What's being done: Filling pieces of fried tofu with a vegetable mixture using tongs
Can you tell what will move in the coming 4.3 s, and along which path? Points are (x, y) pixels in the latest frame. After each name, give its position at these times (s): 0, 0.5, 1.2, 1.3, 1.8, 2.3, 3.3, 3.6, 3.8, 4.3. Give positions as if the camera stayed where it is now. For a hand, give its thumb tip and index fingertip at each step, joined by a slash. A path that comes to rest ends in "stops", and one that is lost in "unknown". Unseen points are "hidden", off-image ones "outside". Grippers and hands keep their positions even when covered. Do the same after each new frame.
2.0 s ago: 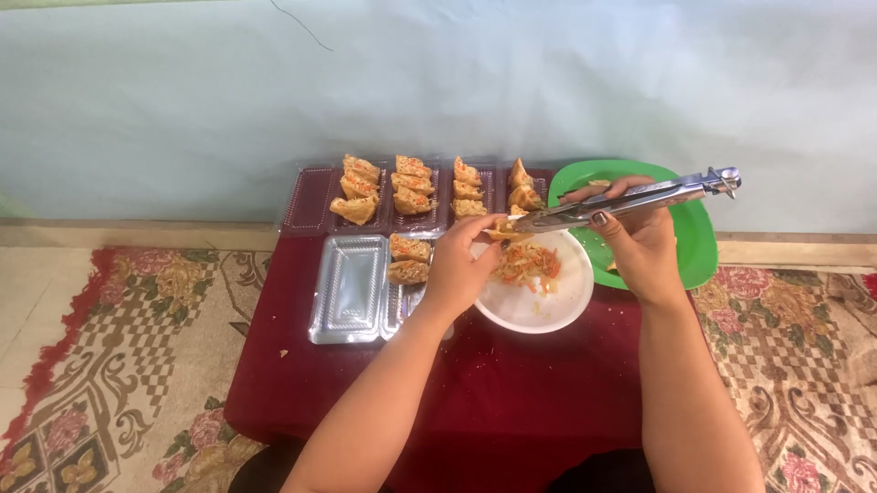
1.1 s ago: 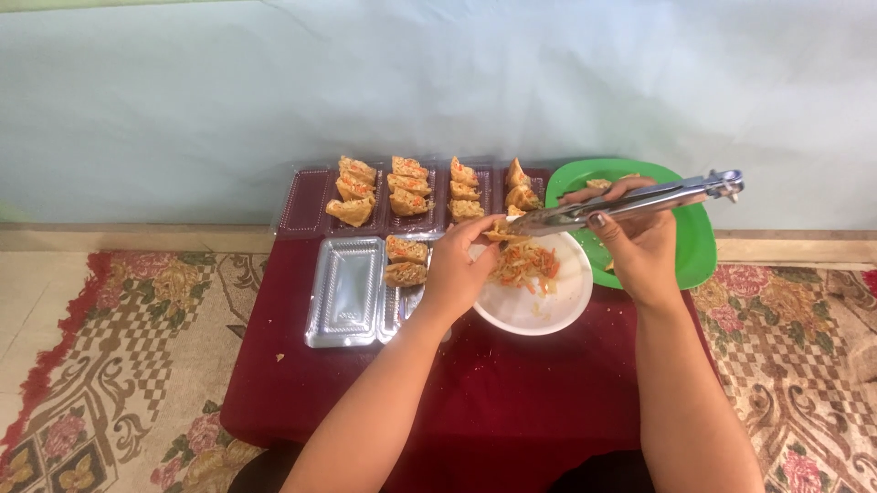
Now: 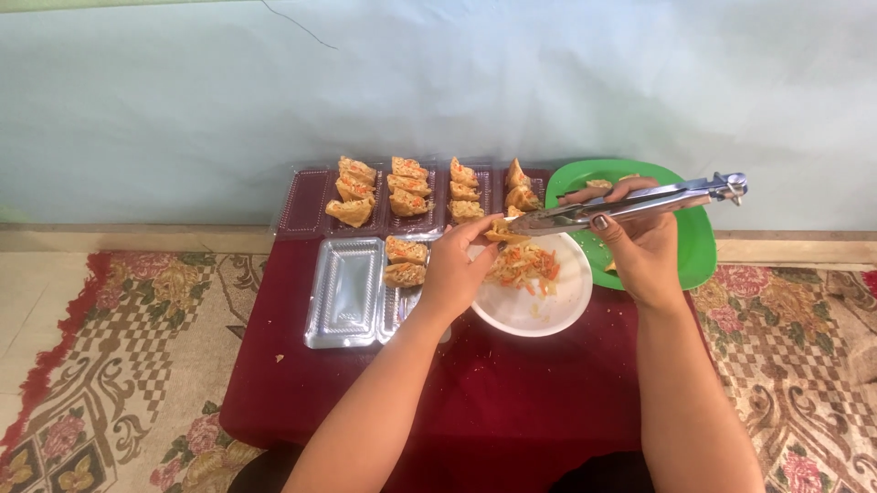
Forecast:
metal tongs: (626, 204) (622, 206) (634, 206) (623, 208) (617, 207) (583, 219) (584, 221) (575, 223) (557, 229) (554, 231)
fried tofu piece: (504, 234) (507, 236) (509, 233) (508, 236) (507, 235) (485, 212) (493, 215) stops
left hand: (495, 248)/(501, 215) (500, 249)/(509, 217) (496, 253)/(503, 220) (497, 253)/(503, 220) (497, 251)/(502, 219) (478, 232)/(480, 197) (482, 236)/(487, 200) stops
right hand: (589, 212)/(608, 199) (585, 215)/(605, 200) (590, 210)/(613, 197) (578, 216)/(600, 203) (580, 213)/(602, 199) (547, 238)/(564, 216) (544, 238)/(557, 225) (535, 242)/(548, 238) (527, 255)/(535, 233) (525, 257)/(533, 234)

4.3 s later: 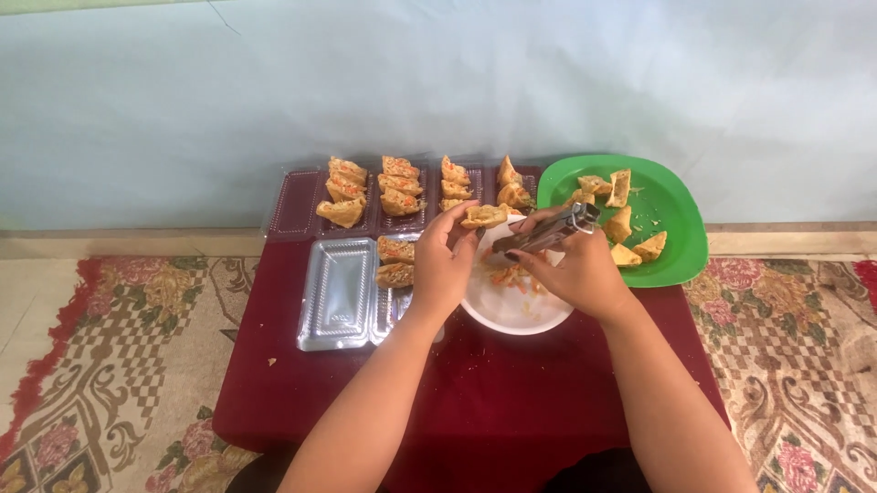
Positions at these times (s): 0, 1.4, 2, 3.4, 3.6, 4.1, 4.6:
metal tongs: (545, 231) (550, 229) (630, 197) (611, 206) (620, 204) (622, 203) (612, 206)
fried tofu piece: (485, 216) (485, 214) (491, 224) (497, 232) stops
left hand: (472, 238)/(478, 202) (480, 236)/(475, 202) (485, 241)/(482, 207) (490, 252)/(487, 219) stops
right hand: (517, 258)/(524, 235) (513, 256)/(543, 269) (615, 196)/(636, 189) (579, 210)/(600, 197) (594, 205)/(615, 190) (597, 207)/(620, 194) (581, 208)/(601, 194)

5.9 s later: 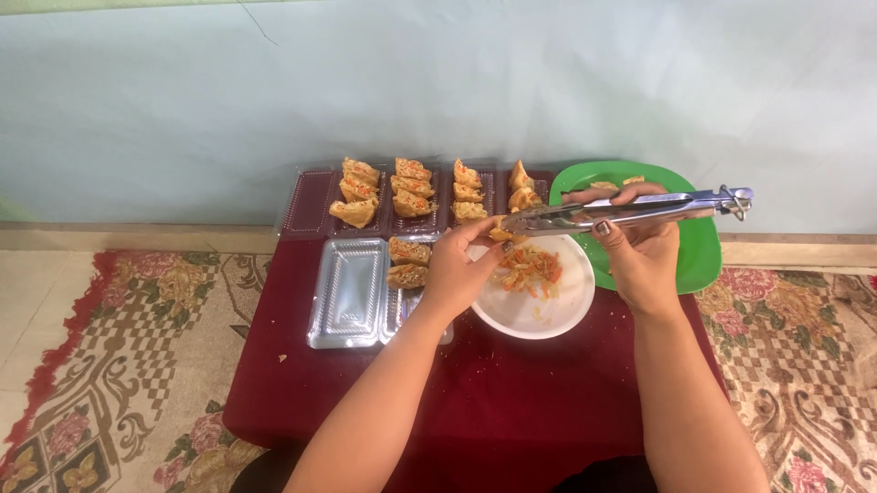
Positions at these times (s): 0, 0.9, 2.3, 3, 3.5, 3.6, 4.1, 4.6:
metal tongs: (626, 211) (617, 215) (583, 213) (572, 224) (643, 199) (652, 199) (629, 204) (633, 204)
right hand: (595, 216)/(619, 201) (585, 215)/(609, 201) (551, 232)/(565, 214) (543, 243)/(550, 229) (624, 194)/(642, 188) (642, 194)/(658, 187) (612, 204)/(631, 193) (614, 206)/(632, 193)

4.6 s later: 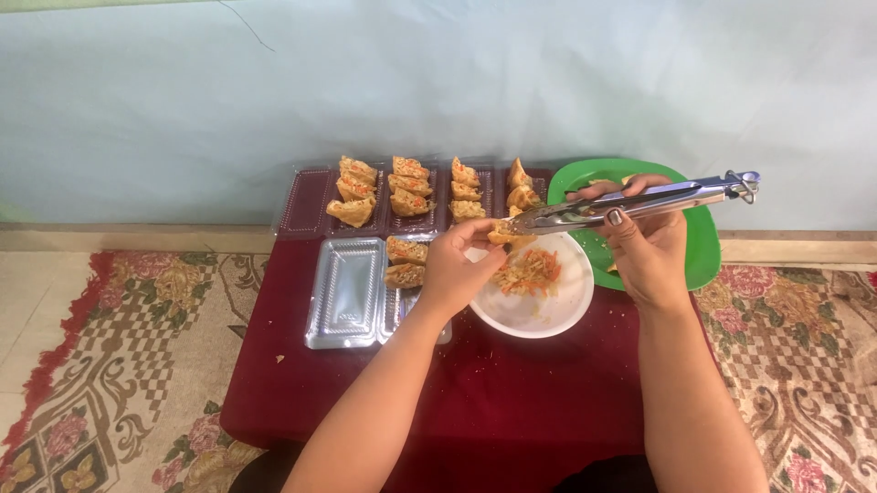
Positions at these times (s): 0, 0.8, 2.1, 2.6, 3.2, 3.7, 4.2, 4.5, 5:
metal tongs: (633, 203) (634, 204) (636, 223) (639, 230) (638, 234) (644, 240) (650, 198) (636, 202) (627, 205)
right hand: (614, 205)/(632, 192) (613, 206)/(632, 195) (591, 239)/(604, 204) (593, 258)/(603, 211) (595, 264)/(602, 215) (608, 271)/(612, 214) (655, 194)/(646, 186) (629, 199)/(626, 190) (624, 201)/(618, 193)

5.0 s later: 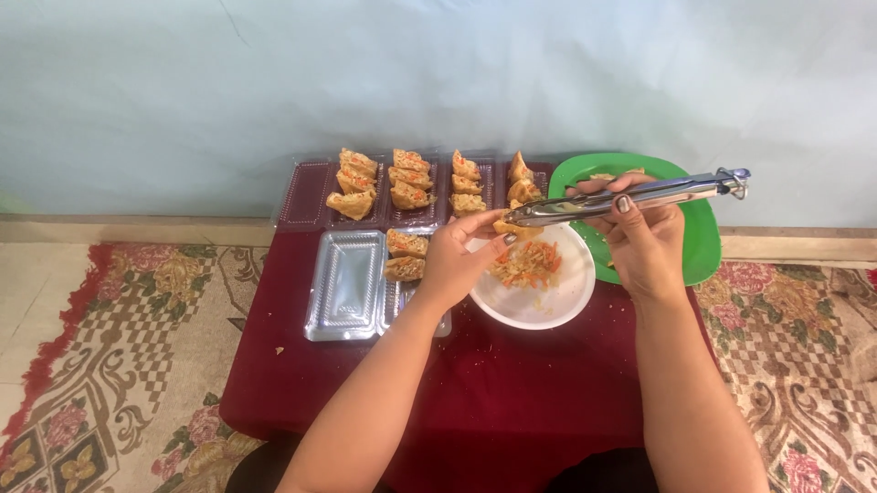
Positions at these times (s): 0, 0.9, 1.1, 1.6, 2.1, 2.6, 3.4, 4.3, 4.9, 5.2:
metal tongs: (626, 199) (628, 199) (635, 198) (643, 191) (596, 211) (576, 219) (582, 216) (574, 220) (591, 210) (587, 214)
fried tofu piece: (517, 227) (510, 229) (510, 228) (502, 219) stops
left hand: (510, 244)/(500, 217) (513, 242)/(503, 217) (509, 245)/(499, 222) (510, 237)/(498, 214) (498, 230)/(485, 210) (500, 235)/(495, 208) (499, 231)/(495, 204) (499, 236)/(496, 205) stops
right hand: (623, 195)/(618, 186) (622, 198)/(618, 189) (630, 197)/(625, 187) (646, 188)/(639, 177) (565, 225)/(571, 207) (550, 235)/(549, 217) (558, 238)/(556, 218) (555, 240)/(553, 222) (562, 221)/(565, 203) (563, 233)/(564, 212)

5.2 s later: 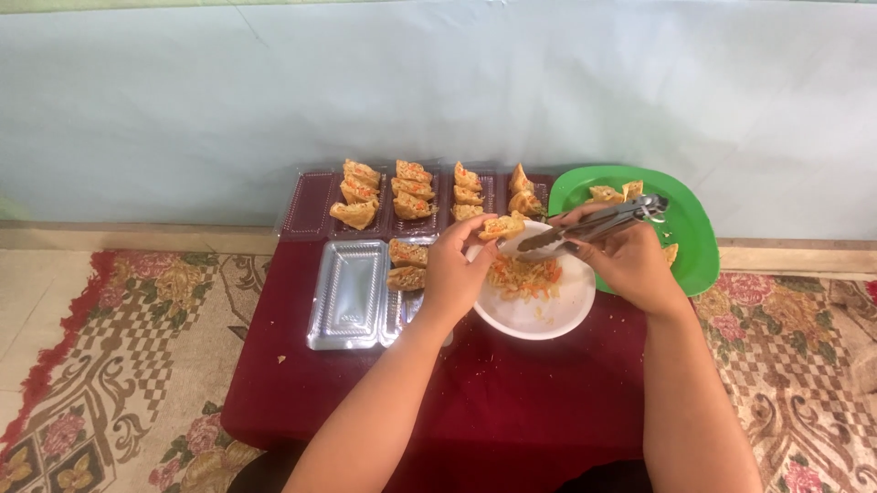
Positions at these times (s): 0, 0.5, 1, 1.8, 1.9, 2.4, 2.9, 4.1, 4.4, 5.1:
metal tongs: (589, 225) (615, 210) (644, 202) (643, 203) (638, 205) (636, 204) (624, 212) (619, 214) (627, 209) (631, 204)
fried tofu piece: (502, 227) (498, 226) (508, 234) (510, 236) stops
left hand: (496, 245)/(494, 216) (493, 244)/(491, 213) (502, 250)/(500, 217) (508, 252)/(500, 224) (508, 253)/(499, 225) (507, 255)/(498, 231) stops
right hand: (566, 243)/(567, 222) (581, 217)/(583, 204) (638, 201)/(648, 191) (640, 202)/(643, 188) (637, 204)/(640, 192) (638, 202)/(641, 191) (616, 210)/(621, 199) (612, 215)/(613, 207) (625, 208)/(627, 202) (630, 200)/(633, 194)

